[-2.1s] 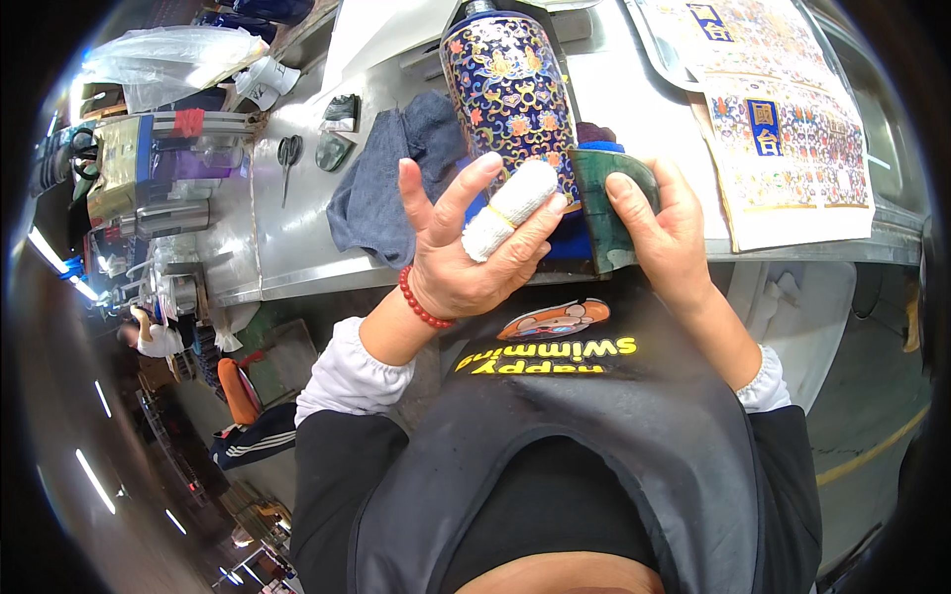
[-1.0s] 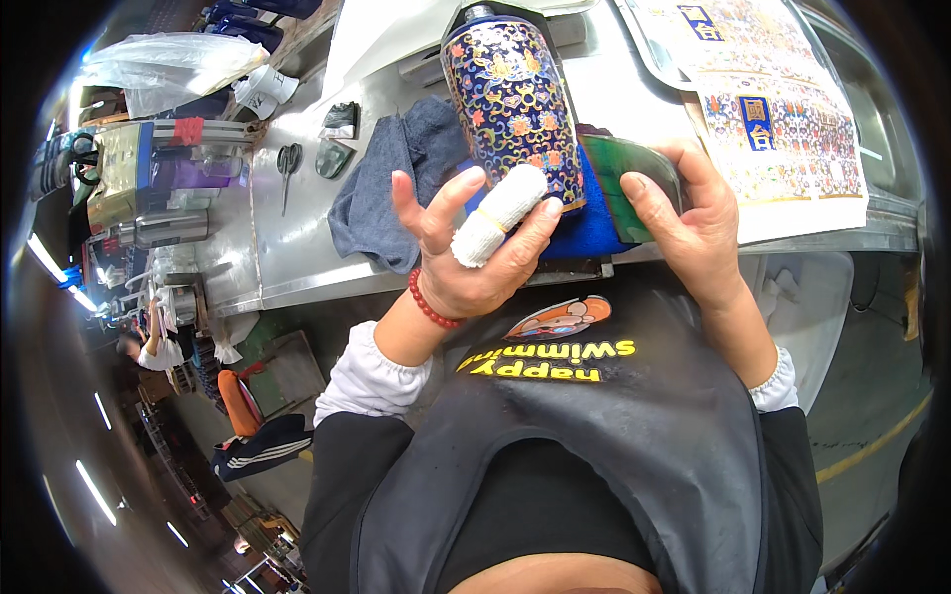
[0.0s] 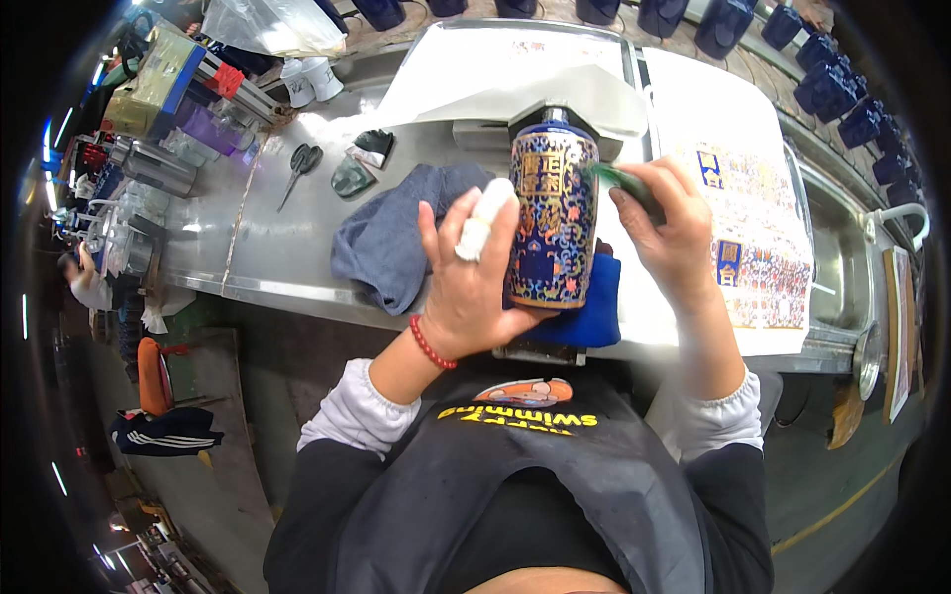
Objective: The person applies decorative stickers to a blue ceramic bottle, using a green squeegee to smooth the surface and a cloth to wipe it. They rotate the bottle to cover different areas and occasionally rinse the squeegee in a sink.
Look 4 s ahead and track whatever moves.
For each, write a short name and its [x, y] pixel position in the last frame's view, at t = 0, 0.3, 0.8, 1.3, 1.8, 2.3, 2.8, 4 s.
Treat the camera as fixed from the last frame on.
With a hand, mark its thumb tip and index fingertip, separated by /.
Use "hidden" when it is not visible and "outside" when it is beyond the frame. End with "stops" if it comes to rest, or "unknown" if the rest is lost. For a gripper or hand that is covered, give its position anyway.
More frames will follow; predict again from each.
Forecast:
green squeegee: [627, 189] [632, 142] [635, 198] [599, 167] [582, 291] [589, 196] [587, 222] [605, 310]
rolled white cloth: [483, 218] [497, 188] [541, 145] [483, 227] [482, 227] [484, 225] [480, 227] [474, 229]
left hand: [554, 318]/[512, 208] [534, 282]/[521, 181] [557, 215]/[578, 150] [541, 327]/[503, 206] [551, 310]/[511, 208] [559, 313]/[512, 208] [558, 316]/[503, 204] [552, 318]/[502, 196]
right hand: [606, 223]/[602, 196] [601, 180]/[596, 154] [635, 179]/[635, 173] [604, 201]/[600, 177] [584, 276]/[575, 254] [602, 230]/[599, 210] [595, 244]/[594, 209] [596, 307]/[593, 278]

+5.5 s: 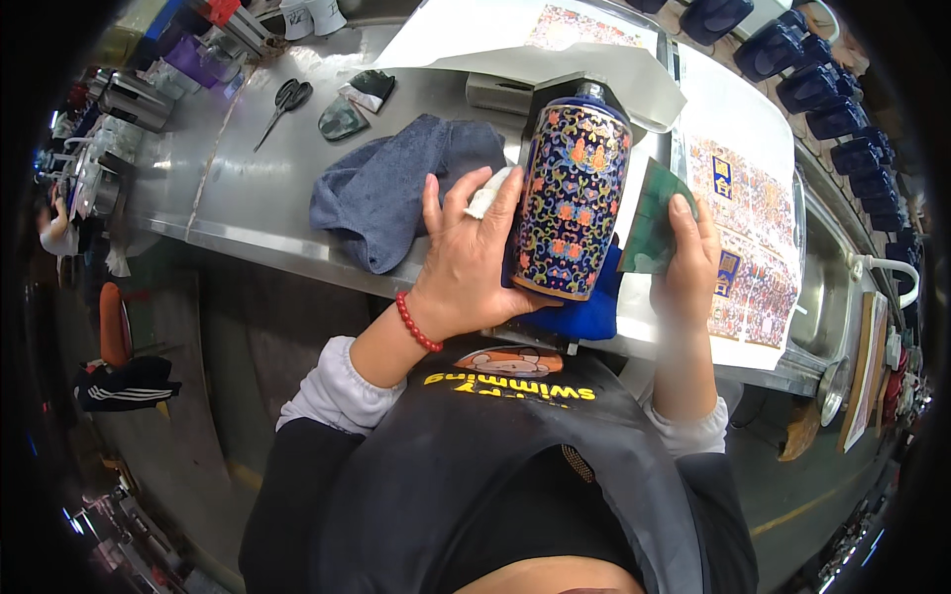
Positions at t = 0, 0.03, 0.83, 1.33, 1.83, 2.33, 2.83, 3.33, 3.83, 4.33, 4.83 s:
green squeegee: [655, 217] [651, 218] [642, 260] [637, 297] [588, 302] [639, 282] [641, 279] [625, 260] [592, 281] [666, 231] [633, 194]
rolled white cloth: [489, 192] [490, 191] [493, 194] [488, 196] [503, 200] [495, 214] [487, 227] [481, 195] [487, 199] [586, 113] [564, 130]
left hand: [557, 305]/[522, 170] [554, 304]/[521, 169] [553, 299]/[531, 177] [549, 283]/[523, 182] [550, 295]/[545, 192] [533, 284]/[508, 180] [508, 271]/[519, 184] [527, 288]/[510, 176] [535, 311]/[516, 184] [580, 194]/[618, 138] [570, 199]/[592, 140]
right hand: [677, 209]/[663, 194] [672, 209]/[660, 193] [633, 268]/[645, 235] [627, 307]/[629, 278] [606, 318]/[599, 290] [633, 285]/[644, 267] [636, 282]/[645, 261] [624, 279]/[629, 252] [612, 266]/[608, 248] [668, 222]/[671, 204] [640, 181]/[635, 172]

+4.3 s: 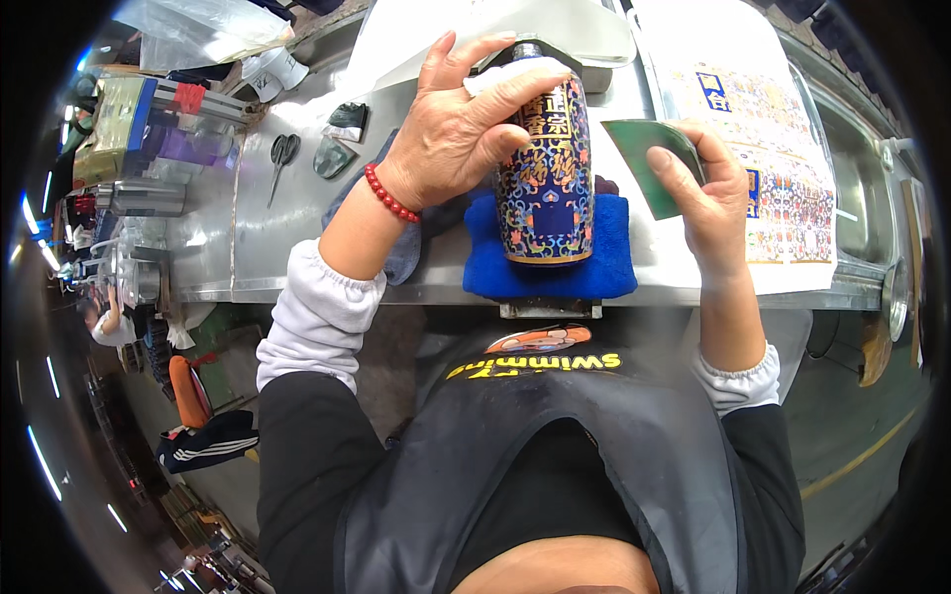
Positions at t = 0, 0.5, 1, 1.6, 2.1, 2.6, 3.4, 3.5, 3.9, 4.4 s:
green squeegee: [654, 163] [603, 137] [595, 119] [591, 106] [519, 102] [610, 155] [611, 113] [604, 117] hidden hidden
rolled white cloth: [514, 76] [500, 101] [474, 95] [478, 64] [456, 171] [466, 190] [477, 192] [478, 193] [472, 190] [470, 189]
left hand: [536, 155]/[562, 86] [523, 165]/[538, 99] [509, 145]/[504, 78] [513, 103]/[523, 66] [510, 254]/[473, 150] [546, 260]/[484, 163] [556, 266]/[491, 166] [557, 265]/[492, 166] [561, 289]/[491, 167] [556, 293]/[493, 169]
right hand: [651, 153]/[651, 134] [603, 121]/[599, 114] [592, 90]/[584, 91] [581, 100]/[576, 79] [547, 118]/[530, 92] [597, 177]/[592, 156] [608, 88]/[596, 61] [603, 86]/[593, 59] [611, 132]/[566, 75] [602, 145]/[549, 80]

